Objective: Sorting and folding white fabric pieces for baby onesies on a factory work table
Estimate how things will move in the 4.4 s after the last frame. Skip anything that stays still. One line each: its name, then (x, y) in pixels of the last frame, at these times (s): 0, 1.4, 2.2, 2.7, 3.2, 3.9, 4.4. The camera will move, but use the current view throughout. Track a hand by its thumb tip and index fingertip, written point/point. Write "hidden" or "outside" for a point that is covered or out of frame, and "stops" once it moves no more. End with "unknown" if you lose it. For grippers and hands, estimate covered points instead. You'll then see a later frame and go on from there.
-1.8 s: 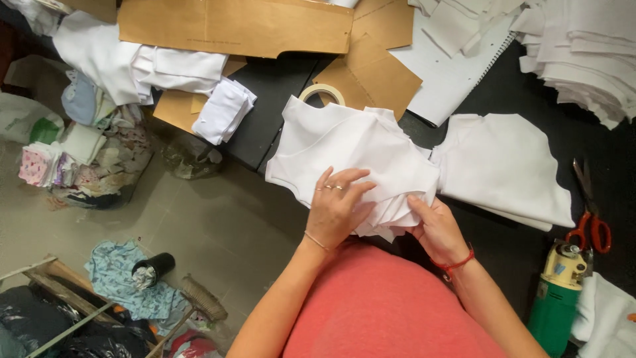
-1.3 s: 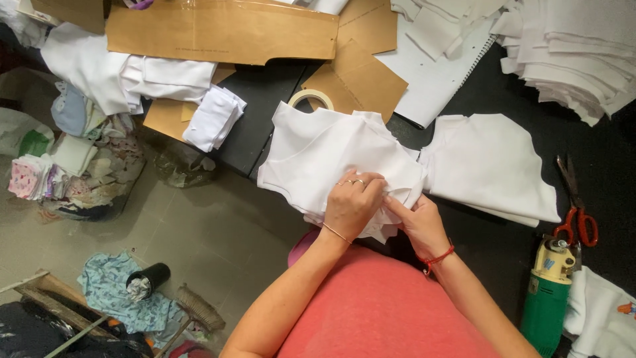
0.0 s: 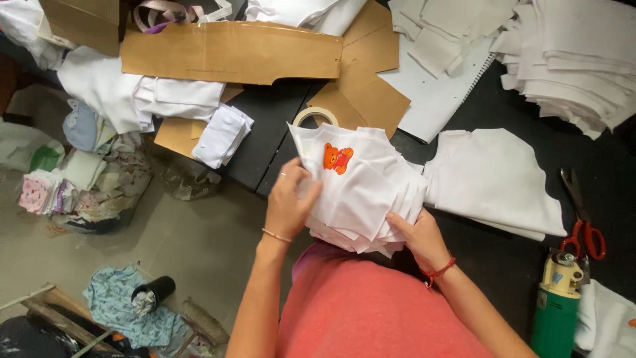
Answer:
folded white onesie pieces with red-shirted bear print: (358, 186) (460, 186) (489, 187) stops
white onesie pieces with blue-shirted bear print: hidden (408, 189) (384, 199) (360, 190) (364, 190) (362, 189) (381, 194)
left hand: (320, 184)/(309, 181) (465, 198)/(476, 158) (336, 196)/(349, 197) (356, 219)/(374, 201) (310, 180)/(310, 176) (303, 195)/(285, 193) (357, 204)/(340, 189)
right hand: (386, 213)/(393, 207) (484, 231)/(477, 199) (407, 219)/(404, 216) (404, 219)/(401, 215) (406, 219)/(402, 213) (404, 215)/(401, 211) (407, 213)/(402, 211)

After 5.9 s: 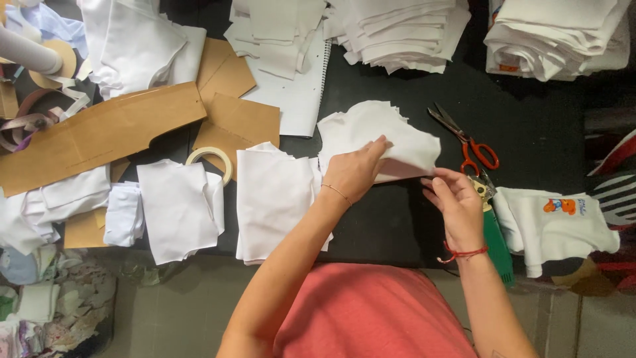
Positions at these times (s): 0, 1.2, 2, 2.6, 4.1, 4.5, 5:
folded bundle of white onesie pieces: (278, 199) (276, 203) (269, 203) (268, 203) (278, 205) (288, 205) (299, 209)
left hand: (381, 161)/(385, 144) (252, 219)/(257, 220) (272, 221)/(269, 217) (287, 214)/(277, 206) (245, 224)/(234, 216) (260, 218)/(249, 217) (280, 225)/(268, 210)
right hand: (435, 181)/(434, 170) (289, 215)/(293, 197) (310, 208)/(311, 199) (306, 208)/(308, 200) (314, 180)/(295, 188) (296, 207)/(304, 202) (294, 217)/(306, 202)

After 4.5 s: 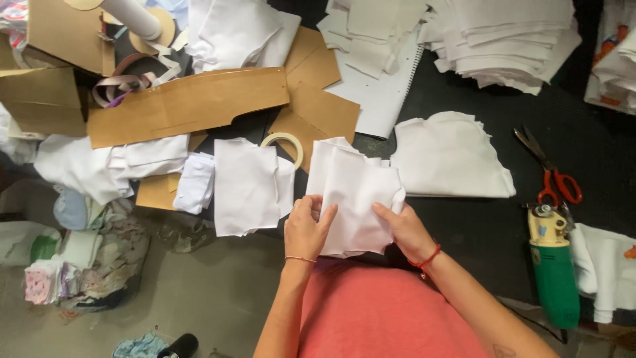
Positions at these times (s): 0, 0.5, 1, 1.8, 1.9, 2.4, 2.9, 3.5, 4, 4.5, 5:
white onesie pieces with blue-shirted bear print: (251, 187) (251, 187) (251, 187) (251, 187) (251, 187) (251, 187) (251, 187) (251, 187) (248, 181) (230, 182) (222, 188)
folded bundle of white onesie pieces: (360, 199) (375, 206) (384, 206) (377, 204) (368, 202) (351, 196) (359, 199) (494, 119) (456, 157) stops
left hand: (335, 207)/(322, 205) (361, 218)/(347, 201) (363, 224)/(352, 198) (356, 221)/(345, 196) (345, 218)/(334, 192) (344, 214)/(335, 184) (343, 217)/(331, 201) (291, 209)/(284, 190) (267, 219)/(262, 223) (158, 218)/(162, 215) (135, 228)/(138, 229)
right hand: (373, 203)/(375, 199) (374, 212)/(382, 199) (381, 214)/(391, 203) (374, 213)/(382, 205) (366, 215)/(374, 206) (378, 213)/(379, 195) (382, 217)/(408, 182) (497, 153)/(500, 139) (441, 191)/(439, 163) stops

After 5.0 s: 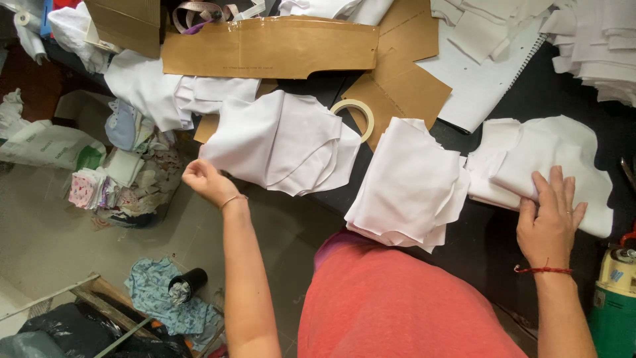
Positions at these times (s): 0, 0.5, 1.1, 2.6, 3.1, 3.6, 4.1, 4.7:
left hand: (197, 162)/(199, 164) (313, 144)/(318, 139) (286, 153)/(288, 144) (300, 152)/(283, 125) stops

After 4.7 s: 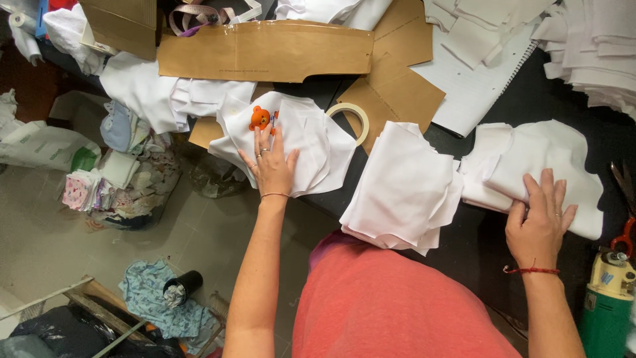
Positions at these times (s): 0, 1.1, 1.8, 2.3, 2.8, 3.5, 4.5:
folded bundle of white onesie pieces: (545, 174) (545, 174) (545, 174) (538, 157) (538, 155) (541, 162) (546, 169)
left hand: (296, 153)/(279, 126) (297, 153)/(280, 126) (300, 150)/(282, 129) (301, 151)/(282, 126) (300, 151)/(282, 125) (301, 151)/(283, 126) (448, 207)/(463, 200)
right hand: (522, 208)/(526, 179) (522, 208)/(527, 177) (489, 209)/(530, 171) (527, 187)/(554, 161) (536, 177)/(557, 179) (525, 206)/(550, 168) (534, 201)/(537, 184)

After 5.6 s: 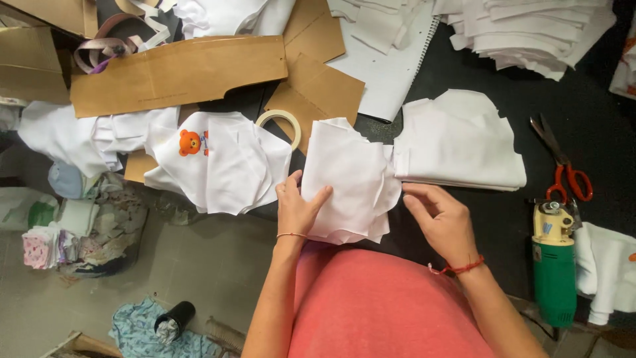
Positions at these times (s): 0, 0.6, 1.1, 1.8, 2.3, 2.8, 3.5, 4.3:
stack of white onesie pieces with striped bear print: (348, 181) (348, 173) (336, 175) (338, 178) (337, 175) (317, 180) stops
left hand: (331, 191)/(300, 174) (326, 203)/(328, 214) (355, 214)/(353, 192) (320, 185)/(302, 149) (361, 224)/(353, 219) (225, 208)/(227, 194) (328, 170)/(335, 160) (261, 205)/(245, 205)
right hand: (405, 198)/(402, 188) (410, 172)/(366, 178) (407, 203)/(389, 213) (378, 197)/(378, 185) (382, 187)/(377, 181) (373, 195)/(374, 188) (357, 205)/(366, 195) (350, 194)/(363, 185)

